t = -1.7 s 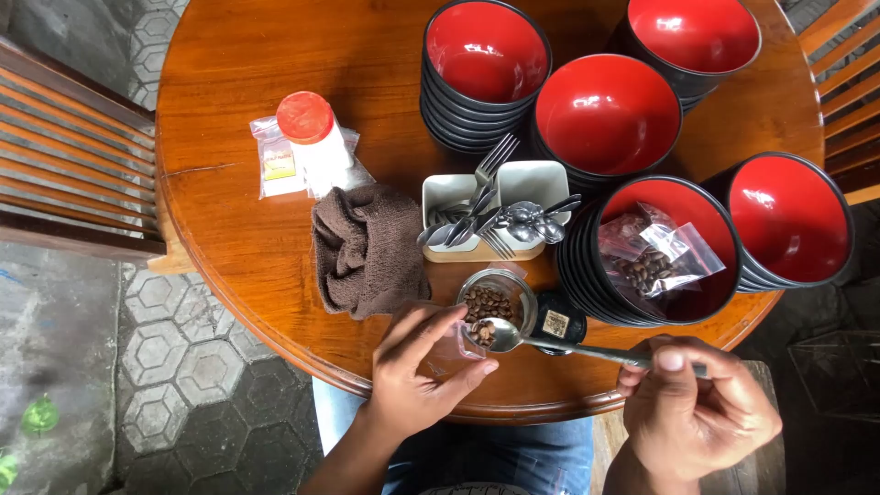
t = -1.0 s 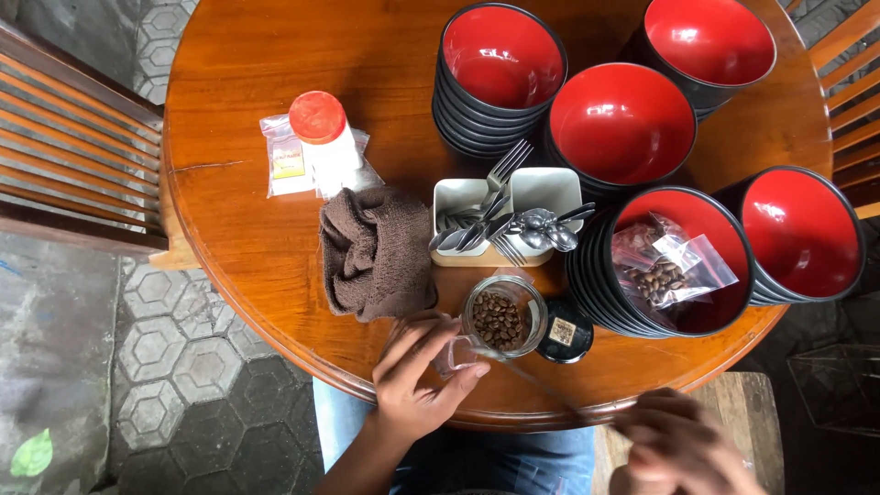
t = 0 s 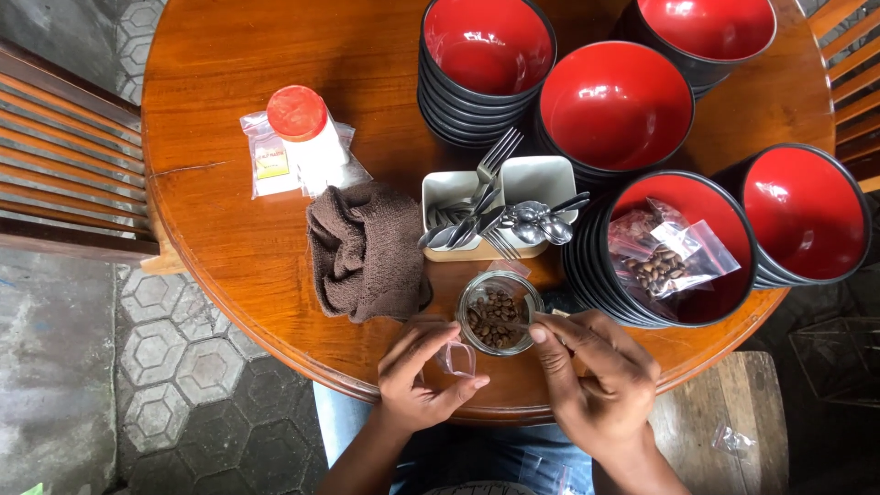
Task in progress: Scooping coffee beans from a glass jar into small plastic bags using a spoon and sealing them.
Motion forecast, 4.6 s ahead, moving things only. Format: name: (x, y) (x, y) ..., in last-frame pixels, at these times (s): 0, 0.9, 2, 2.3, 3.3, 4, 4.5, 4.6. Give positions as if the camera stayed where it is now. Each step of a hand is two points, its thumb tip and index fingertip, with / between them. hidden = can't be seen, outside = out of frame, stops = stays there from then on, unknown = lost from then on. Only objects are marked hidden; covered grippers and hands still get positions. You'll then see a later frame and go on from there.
long metal spoon: (520, 326) (592, 336) (580, 434) (582, 350) (534, 324) (587, 341) (620, 348) (605, 350)
small clear zip bag: (455, 359) (453, 366) (460, 391) (470, 380) (464, 378) (458, 365) (470, 339) (473, 335)
left hand: (485, 376)/(457, 328) (488, 389)/(459, 327) (505, 395)/(471, 356) (500, 392)/(467, 349) (494, 395)/(466, 350) (491, 388)/(453, 328) (509, 354)/(473, 301) (513, 351)/(476, 297)
right hand: (536, 332)/(540, 315) (680, 337)/(675, 343) (653, 483)/(644, 475) (653, 423)/(630, 415) (548, 338)/(550, 324) (669, 333)/(661, 338) (715, 341)/(700, 339) (698, 349)/(688, 345)

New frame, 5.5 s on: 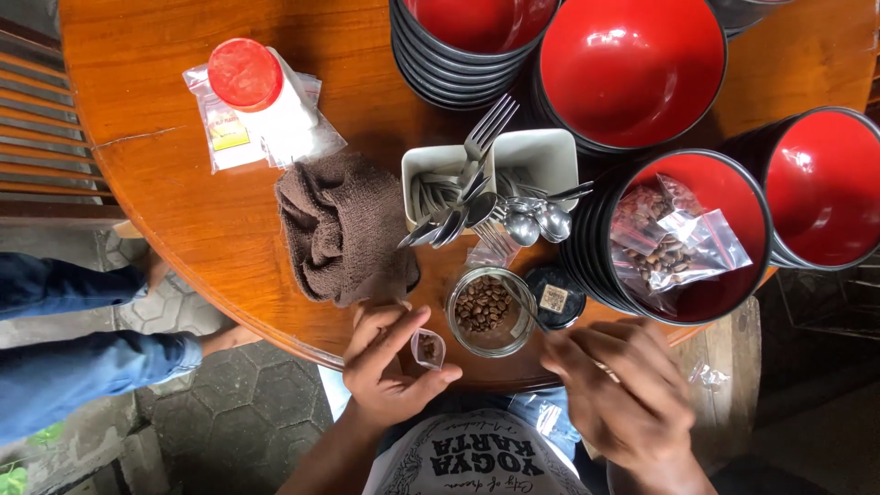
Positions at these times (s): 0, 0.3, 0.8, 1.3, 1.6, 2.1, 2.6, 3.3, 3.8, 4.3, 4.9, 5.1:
long metal spoon: (533, 316) (518, 325) (543, 337) (586, 336) (589, 354) (574, 373) (504, 317) (542, 342) (576, 344) (602, 351) (549, 390) (583, 371)
small clear zip bag: (428, 349) (439, 353) (444, 355) (436, 349) (439, 348) (436, 346) (446, 356) stops
left hand: (457, 370)/(423, 312) (471, 371)/(433, 314) (477, 372)/(438, 318) (467, 365)/(429, 311) (479, 362)/(438, 309) (472, 358)/(431, 309) (481, 370)/(440, 322) (477, 369)/(435, 321) (471, 370)/(429, 312) (479, 368)/(440, 314) (484, 373)/(446, 316) (478, 373)/(437, 316)
right hand: (551, 352)/(549, 343) (522, 341)/(523, 322) (598, 340)/(605, 334) (683, 337)/(672, 337) (688, 361)/(679, 346) (668, 434)/(669, 411) (503, 372)/(511, 356) (608, 343)/(604, 336) (668, 341)/(652, 341) (709, 352)/(686, 348) (650, 452)/(643, 421) (671, 416)/(661, 400)

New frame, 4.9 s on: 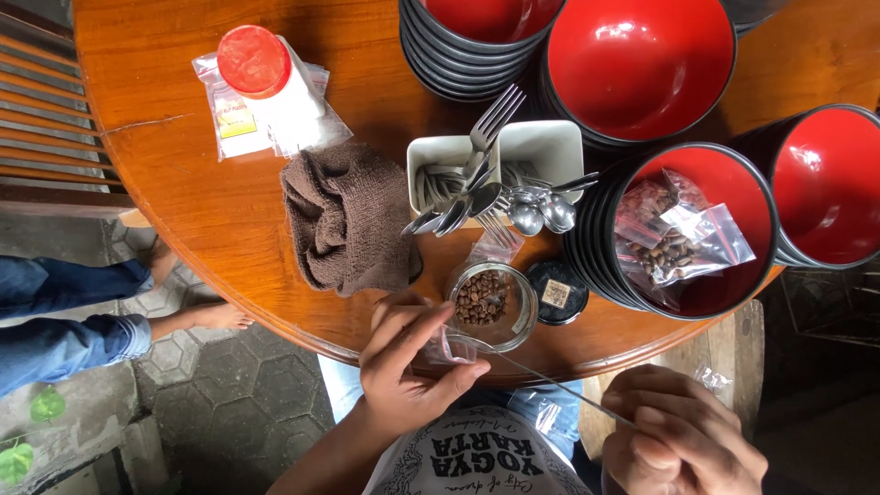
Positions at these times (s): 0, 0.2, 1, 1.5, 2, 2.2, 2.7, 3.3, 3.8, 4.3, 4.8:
long metal spoon: (550, 382) (584, 364) (522, 322) (552, 332) (596, 339) (599, 354) (540, 386) (520, 315) (541, 326) (593, 338) (586, 369)
small clear zip bag: (448, 346) (442, 345) (437, 353) (435, 350) (437, 353) (442, 354) (440, 351) (441, 363) (453, 364) (448, 366) (452, 357)
left hand: (485, 365)/(449, 308) (479, 365)/(440, 307) (464, 388)/(439, 317) (463, 384)/(437, 314) (472, 382)/(437, 312) (480, 379)/(441, 313) (477, 375)/(438, 312) (472, 385)/(438, 327) (484, 385)/(449, 332) (480, 381)/(442, 330) (487, 374)/(445, 321)
right hand: (651, 444)/(645, 415) (672, 410)/(663, 395) (539, 337)/(544, 324) (625, 322)/(625, 325) (698, 333)/(678, 332) (711, 356)/(683, 356) (656, 443)/(646, 420) (531, 343)/(535, 329) (600, 330)/(598, 326) (688, 334)/(685, 343) (695, 388)/(675, 384)

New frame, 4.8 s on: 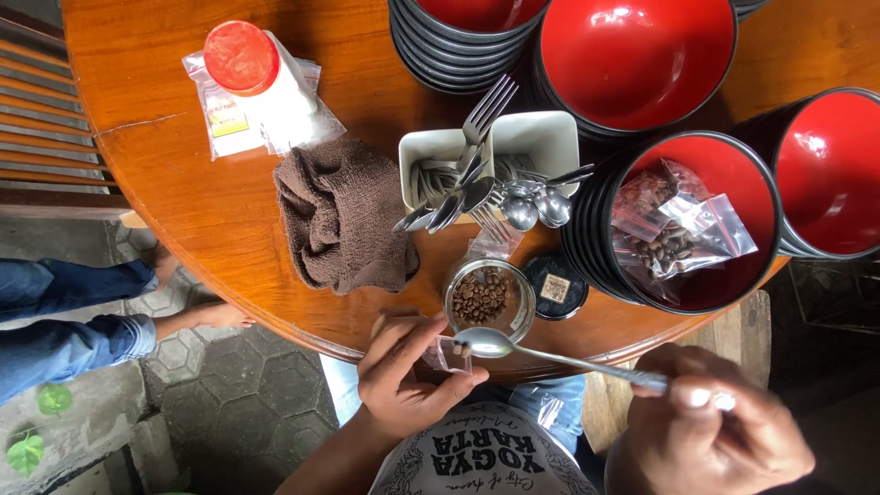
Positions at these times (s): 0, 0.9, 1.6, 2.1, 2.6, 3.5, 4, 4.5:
long metal spoon: (584, 366) (517, 318) (590, 328) (588, 357) (559, 375) (515, 326) (565, 329) (517, 294)
left hand: (484, 371)/(440, 319) (480, 366)/(441, 317) (479, 376)/(437, 316) (481, 373)/(439, 316) (474, 367)/(433, 310) (464, 393)/(453, 336) (461, 385)/(443, 321) (467, 391)/(455, 332)
right hand: (695, 385)/(676, 380) (529, 338)/(540, 319) (676, 316)/(673, 321) (694, 356)/(681, 351) (674, 422)/(663, 415) (545, 354)/(552, 336) (656, 321)/(652, 321) (516, 329)/(524, 308)

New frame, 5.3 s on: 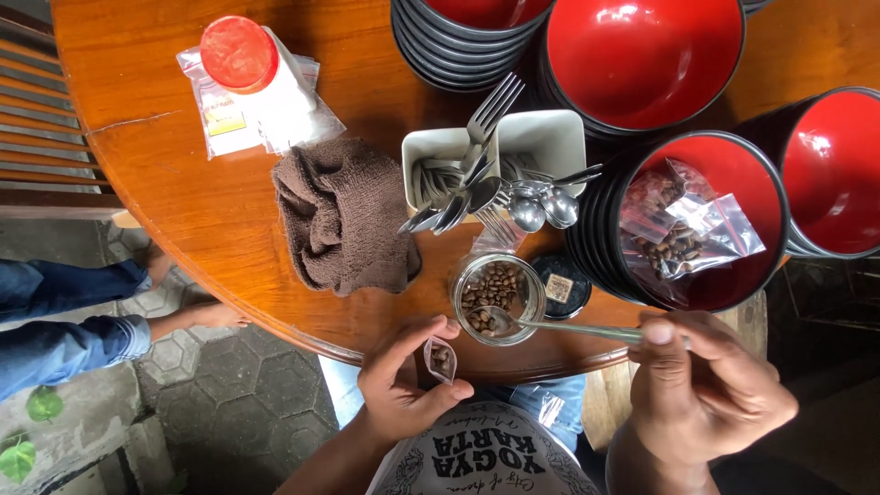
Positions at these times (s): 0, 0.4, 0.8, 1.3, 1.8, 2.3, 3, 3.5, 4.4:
long metal spoon: (575, 329) (593, 331) (614, 331) (595, 367) (591, 349) (510, 302) stops
small clear zip bag: (439, 359) (440, 353) (444, 348) (452, 346) (430, 342) (416, 362) (530, 404) (593, 404) (670, 238)
left hand: (467, 389)/(441, 320) (473, 384)/(439, 315) (482, 375)/(441, 305) (501, 369)/(454, 308) (461, 361)/(432, 309) (377, 362)/(440, 326) (547, 423)/(552, 407) (636, 440)/(639, 413) (653, 414)/(636, 410)
right hand: (651, 320)/(656, 317) (681, 320)/(684, 327) (717, 323)/(711, 336) (703, 378)/(688, 377) (677, 398)/(669, 391) (536, 372)/(577, 326) (570, 425)/(558, 413) (655, 415)/(642, 409) (778, 238)/(771, 252)

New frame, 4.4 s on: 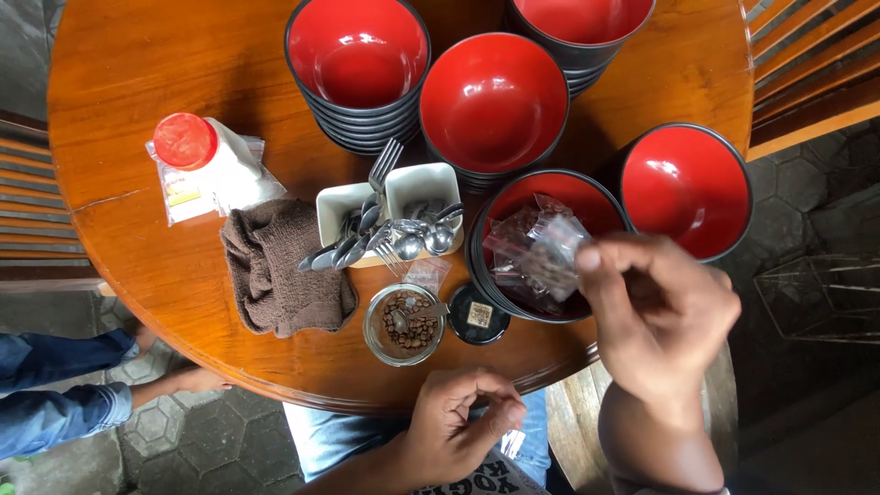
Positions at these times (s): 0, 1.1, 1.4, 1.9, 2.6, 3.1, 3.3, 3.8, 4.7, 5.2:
small clear zip bag: (539, 257) (538, 211) stops
glass jar of coffee beans: (404, 323) (404, 323) (404, 323) (376, 328) (375, 330) (384, 325) stops
small clear zip bag: (426, 274) (426, 274) (426, 274) (430, 283) (421, 294) (469, 309) (483, 311) (435, 404) (402, 423) (418, 431)
left hand: (523, 410)/(520, 411) (471, 378)/(471, 343) (415, 382)/(393, 380) (416, 356)/(343, 305) (413, 362)/(340, 307) (418, 357)/(345, 300) (379, 390)/(334, 369) (411, 460)/(418, 447) (393, 455)/(392, 466) (430, 454)/(402, 417)
right hand: (587, 247)/(589, 258) (496, 360)/(492, 352) (457, 340)/(460, 320) (444, 311)/(442, 289) (442, 307)/(442, 299) (481, 333)/(485, 324) (499, 336)/(490, 342) (453, 429)/(446, 445) (404, 453)/(395, 444) (412, 442)/(402, 437)

